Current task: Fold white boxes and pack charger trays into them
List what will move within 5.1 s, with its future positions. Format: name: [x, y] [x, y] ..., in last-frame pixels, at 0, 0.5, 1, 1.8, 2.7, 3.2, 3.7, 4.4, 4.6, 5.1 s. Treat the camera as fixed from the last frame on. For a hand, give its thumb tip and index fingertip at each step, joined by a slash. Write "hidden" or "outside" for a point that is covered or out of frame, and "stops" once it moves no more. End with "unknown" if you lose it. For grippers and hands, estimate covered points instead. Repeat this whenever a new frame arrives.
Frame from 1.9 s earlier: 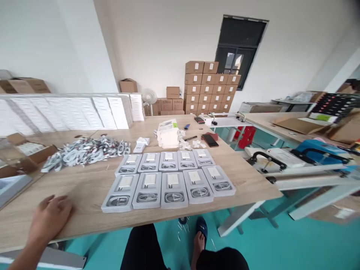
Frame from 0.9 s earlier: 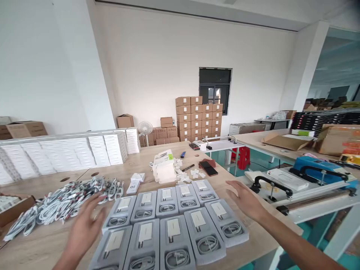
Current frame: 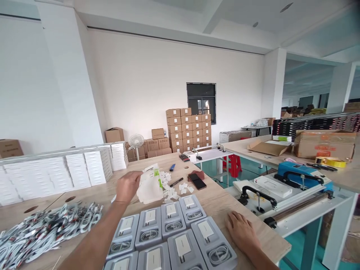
white and green printed box: [150, 178] outside outside outside hidden hidden outside outside outside outside
small white hang tab: hidden hidden hidden hidden hidden hidden hidden [110, 202] [102, 199] [19, 269]
right hand: [227, 219]/[228, 214] outside/[225, 268] outside outside unknown

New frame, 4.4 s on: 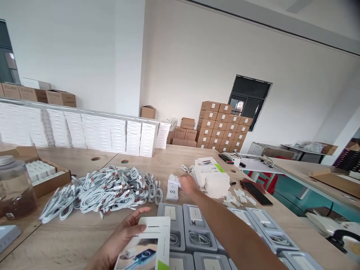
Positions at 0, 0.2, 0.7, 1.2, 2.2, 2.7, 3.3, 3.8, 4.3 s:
white and green printed box: [145, 246] [143, 253] outside outside outside outside outside outside [138, 265]
small white hang tab: [176, 180] [176, 176] [142, 230] [145, 230] [149, 230] [146, 227] [145, 229] hidden hidden
left hand: [149, 225]/[150, 209] [148, 228]/[146, 228] [140, 223]/[141, 239] [139, 222]/[142, 239] [144, 224]/[138, 246] [139, 219]/[142, 236] [141, 226]/[142, 213] [136, 220]/[141, 213] [146, 228]/[142, 216]
right hand: [178, 179]/[181, 182] [179, 176]/[177, 180] [151, 230]/[141, 237] [153, 223]/[150, 224] [161, 210]/[157, 217] [172, 198]/[169, 197] [156, 224]/[151, 228] [154, 229]/[149, 234] [154, 231]/[154, 210]

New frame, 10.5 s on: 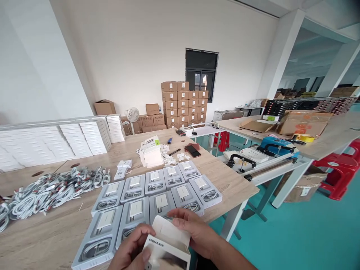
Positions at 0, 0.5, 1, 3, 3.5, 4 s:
white and green printed box: [167, 248] [166, 256] [166, 257] [68, 195] [79, 188] [97, 180]
small white paper leaflet: [120, 173] [120, 173] [120, 173] [120, 173] [117, 175] [140, 164]
left hand: [155, 244]/[154, 236] [154, 241]/[150, 218] [155, 243]/[154, 229] [59, 194]/[63, 188] [69, 194]/[71, 186] [80, 192]/[81, 184]
right hand: [174, 223]/[171, 218] [168, 240]/[177, 242] [168, 243]/[177, 246] [119, 176]/[119, 178] [115, 175]/[117, 176] [137, 163]/[137, 163]

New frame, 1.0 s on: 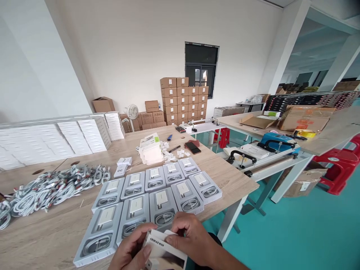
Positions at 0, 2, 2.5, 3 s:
white and green printed box: [165, 254] [67, 193] [79, 185] [96, 178]
small white paper leaflet: [120, 170] [120, 170] [117, 173] [139, 161]
left hand: [154, 240]/[153, 226] [57, 192]/[62, 186] [68, 191]/[70, 184] [79, 189]/[80, 182]
right hand: [167, 239]/[176, 242] [118, 174]/[118, 175] [115, 172]/[117, 174] [136, 160]/[136, 160]

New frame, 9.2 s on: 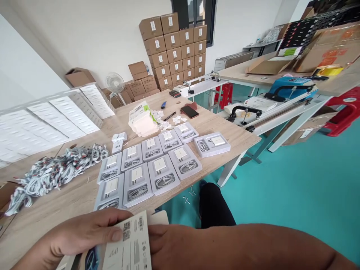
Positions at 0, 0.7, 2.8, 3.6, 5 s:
white and green printed box: [115, 246] [127, 243] [152, 241] [152, 253] [144, 240]
plastic tray with charger and cable: [212, 144] [212, 144] [208, 145] [175, 226] [150, 211]
small white paper leaflet: hidden [169, 198] [169, 236] hidden hidden
left hand: [129, 230]/[137, 223] [108, 247]/[124, 225] [137, 239]/[147, 229] [139, 240]/[147, 228] [130, 230]/[135, 215]
right hand: outside [175, 192]/[176, 198] [218, 155]/[205, 136] [200, 238]/[165, 210] [161, 207]/[156, 197]

